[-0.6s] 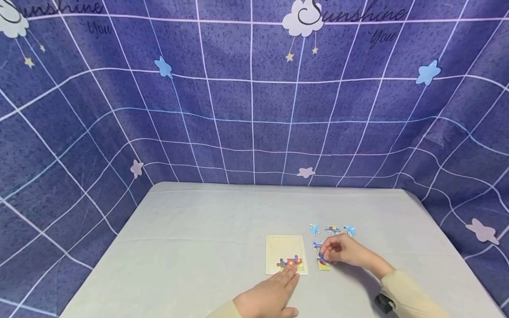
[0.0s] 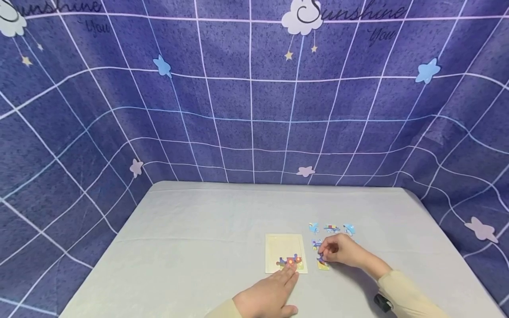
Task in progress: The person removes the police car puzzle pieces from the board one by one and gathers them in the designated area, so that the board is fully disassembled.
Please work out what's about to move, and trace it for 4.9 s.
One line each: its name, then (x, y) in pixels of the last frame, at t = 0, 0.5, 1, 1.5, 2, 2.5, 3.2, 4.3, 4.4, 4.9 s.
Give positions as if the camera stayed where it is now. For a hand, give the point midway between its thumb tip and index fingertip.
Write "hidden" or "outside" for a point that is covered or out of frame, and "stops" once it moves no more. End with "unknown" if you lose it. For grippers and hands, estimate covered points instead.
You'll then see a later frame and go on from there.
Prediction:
red and multicolored edge puzzle piece: (285, 262) (285, 262) (285, 262) (285, 262) (285, 262) (286, 259) (331, 255) (341, 263) stops
right hand: (317, 255) (303, 244) (282, 251) (276, 256) (276, 260) (280, 253) (324, 249) (332, 255) (328, 253) (300, 250)

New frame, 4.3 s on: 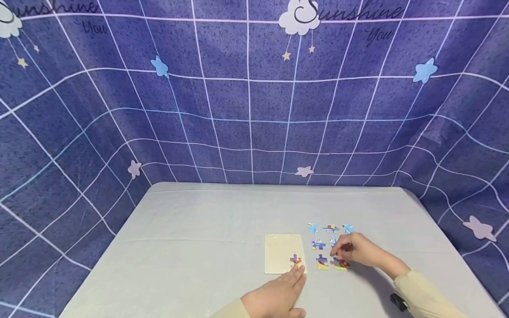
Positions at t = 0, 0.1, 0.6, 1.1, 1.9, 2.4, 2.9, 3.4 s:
purple, red and yellow-green corner puzzle piece: (296, 261) (296, 261) (296, 261) (296, 261) (297, 261) (316, 255) (350, 254) (359, 261)
left hand: (301, 295) (301, 294) (271, 261) unknown
right hand: (331, 255) (327, 253) (299, 251) (291, 260) (291, 259) (310, 250) (345, 248) (354, 256)

